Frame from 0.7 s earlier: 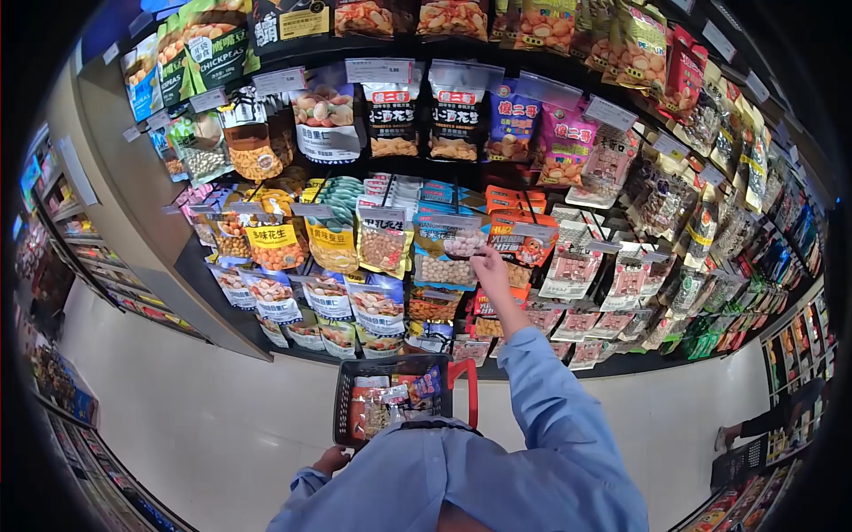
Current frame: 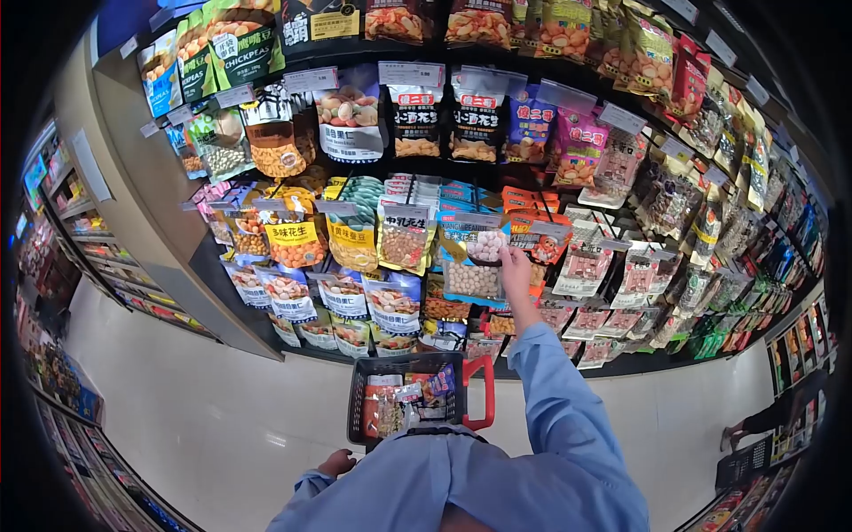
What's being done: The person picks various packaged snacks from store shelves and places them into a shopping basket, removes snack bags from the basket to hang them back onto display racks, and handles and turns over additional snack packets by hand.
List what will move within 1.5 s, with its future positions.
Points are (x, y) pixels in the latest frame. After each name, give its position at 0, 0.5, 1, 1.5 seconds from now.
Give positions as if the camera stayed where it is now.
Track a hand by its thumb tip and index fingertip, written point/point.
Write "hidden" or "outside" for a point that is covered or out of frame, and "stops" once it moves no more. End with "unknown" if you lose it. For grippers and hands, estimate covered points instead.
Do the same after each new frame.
blue and gold peanut snack bag: (474, 259) (471, 291) (447, 334) (462, 331)
left hand: (355, 460)/(351, 453) (362, 449)/(361, 443) (403, 369)/(418, 356) (423, 364)/(436, 354)
right hand: (502, 249)/(502, 254) (512, 273)/(505, 278) (497, 317)/(489, 317) (496, 356)/(487, 348)

